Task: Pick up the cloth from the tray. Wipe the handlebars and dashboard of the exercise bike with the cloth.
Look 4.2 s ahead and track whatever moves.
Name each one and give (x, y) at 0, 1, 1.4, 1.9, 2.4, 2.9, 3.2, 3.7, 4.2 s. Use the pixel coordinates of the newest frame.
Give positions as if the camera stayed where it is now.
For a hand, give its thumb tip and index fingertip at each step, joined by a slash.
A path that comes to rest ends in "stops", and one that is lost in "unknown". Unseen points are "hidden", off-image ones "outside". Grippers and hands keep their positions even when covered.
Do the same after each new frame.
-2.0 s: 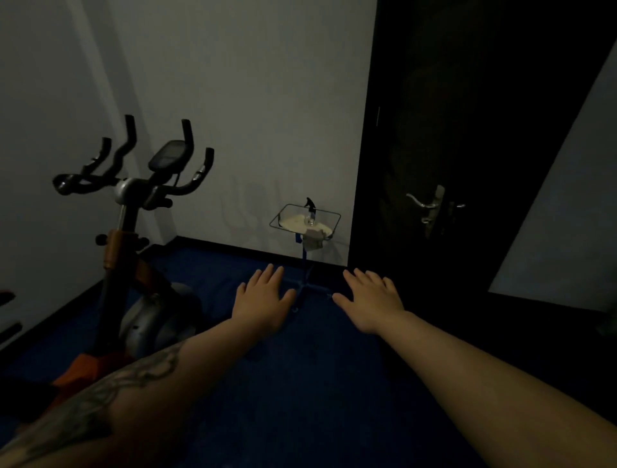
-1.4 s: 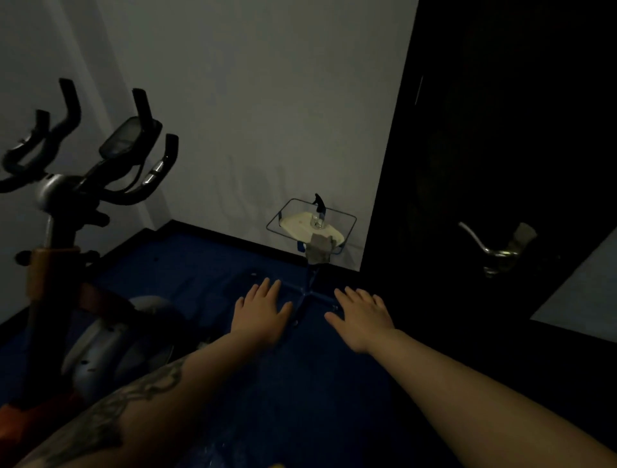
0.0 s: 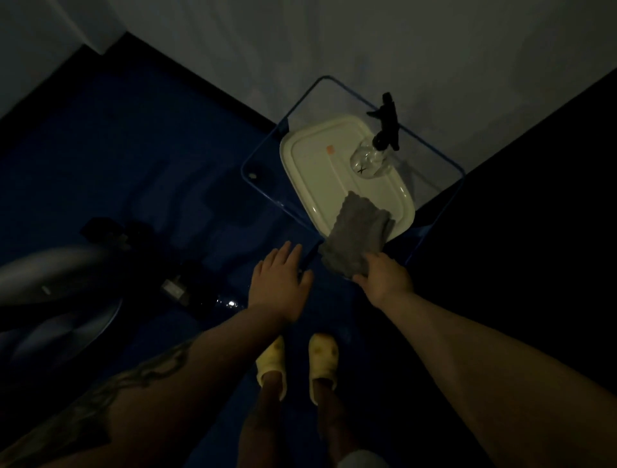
grey cleaning cloth: (356, 234) outside hidden hidden hidden hidden hidden hidden hidden
left hand: (310, 267)/(297, 239) outside unknown
right hand: (355, 271)/(361, 263) (28, 292)/(50, 298) unknown

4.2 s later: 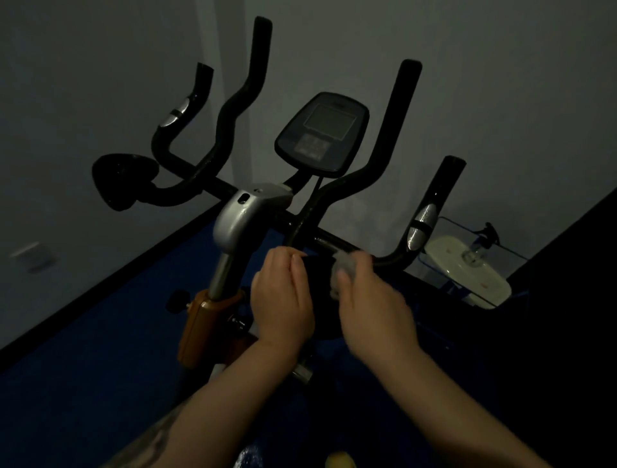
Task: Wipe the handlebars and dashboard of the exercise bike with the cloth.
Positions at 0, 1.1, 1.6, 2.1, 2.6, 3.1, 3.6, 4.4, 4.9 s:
grey cleaning cloth: (341, 269) (340, 282) (326, 259) (338, 284) (331, 269) (316, 270) (362, 265) (372, 264) (415, 214)
left hand: (292, 253)/(303, 263) (290, 257)/(302, 264) (292, 257)/(301, 263) (283, 282)/(291, 269) (282, 278)/(291, 268) (286, 273)/(299, 261) (318, 248)/(321, 239) (327, 238)/(330, 227) (372, 230)/(371, 232)
right hand: (338, 266)/(337, 261) (346, 282)/(350, 266) (337, 256)/(335, 253) (340, 300)/(351, 269) (346, 272)/(342, 257) (307, 306)/(315, 293) (368, 263)/(366, 248) (378, 256)/(367, 248) (426, 186)/(424, 196)

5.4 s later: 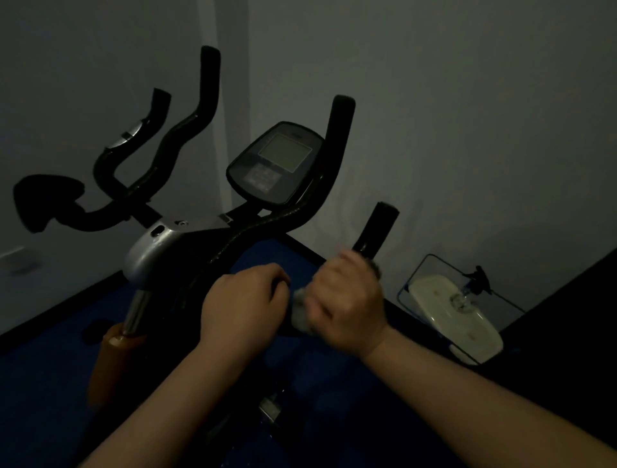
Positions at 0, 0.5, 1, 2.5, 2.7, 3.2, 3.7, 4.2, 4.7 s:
grey cleaning cloth: (302, 310) (347, 262) (378, 210) (276, 291) (218, 202) (192, 276) (189, 259) (179, 269) (289, 194)
left hand: (282, 276)/(287, 277) (285, 278)/(289, 278) (285, 276)/(287, 279) (166, 291)/(168, 278) (155, 297)/(159, 284) (145, 296)/(148, 291) (148, 294)/(150, 290) (150, 292)/(153, 289) (203, 239)/(211, 232)
right hand: (310, 282)/(315, 289) (345, 239)/(356, 235) (389, 218)/(406, 195) (251, 254)/(255, 254) (213, 229)/(207, 211) (224, 261)/(194, 266) (206, 265)/(199, 254) (196, 281)/(186, 271) (265, 206)/(277, 189)

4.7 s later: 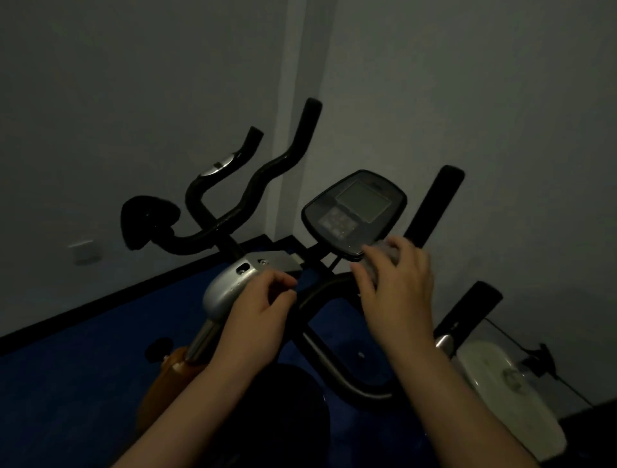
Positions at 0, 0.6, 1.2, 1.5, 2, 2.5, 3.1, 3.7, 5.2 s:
grey cleaning cloth: (380, 256) (365, 250) (368, 294) (391, 249) (466, 169) (457, 180) (382, 238) (330, 266) (301, 319)
left hand: (292, 289)/(301, 283) (292, 291)/(302, 284) (357, 246)/(367, 246) (355, 247)/(357, 263) (354, 247)/(357, 265) (356, 245)/(356, 265) (341, 252)/(348, 262) (262, 327)/(275, 318) (247, 326)/(254, 326)
right hand: (355, 264)/(366, 247) (369, 265)/(374, 234) (381, 271)/(372, 254) (391, 260)/(381, 245) (463, 155)/(466, 155) (444, 190)/(467, 174) (394, 227)/(391, 233) (344, 267)/(338, 263) (249, 301)/(244, 296)

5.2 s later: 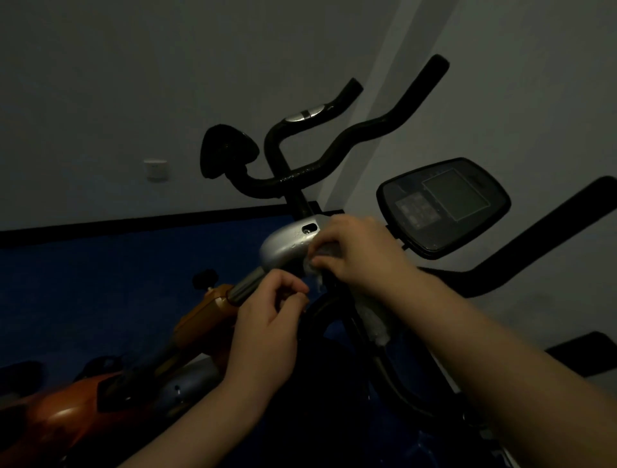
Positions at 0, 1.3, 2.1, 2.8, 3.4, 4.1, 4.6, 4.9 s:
grey cleaning cloth: (359, 301) (351, 272) (308, 255) (385, 352) (366, 316) (539, 376) (401, 390) (376, 339)
left hand: (304, 290)/(312, 292) (307, 298)/(316, 300) (307, 299)/(317, 301) (330, 322)/(336, 315) (327, 321)/(338, 316) (402, 350)/(412, 355) (352, 342)/(366, 336) (327, 335)/(329, 326)
right hand: (309, 264)/(305, 257) (336, 280)/(331, 264) (301, 263)/(308, 245) (355, 348)/(364, 322) (341, 317)/(356, 311) (558, 376)/(528, 344) (413, 391)/(410, 377) (370, 349)/(383, 342)

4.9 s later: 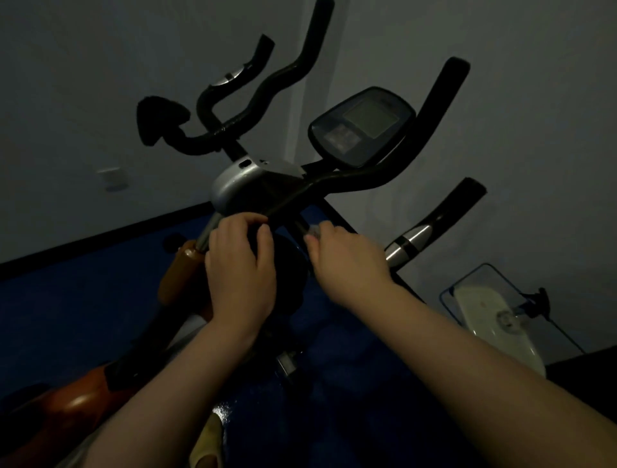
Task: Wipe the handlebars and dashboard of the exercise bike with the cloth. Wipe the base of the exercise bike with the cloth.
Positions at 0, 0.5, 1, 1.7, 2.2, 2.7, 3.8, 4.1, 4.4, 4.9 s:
grey cleaning cloth: (313, 233) (336, 264) outside outside outside outside outside outside outside outside
left hand: (264, 226)/(267, 222) (245, 275)/(227, 248) outside unknown
right hand: (307, 238)/(322, 237) (348, 298)/(338, 271) outside unknown

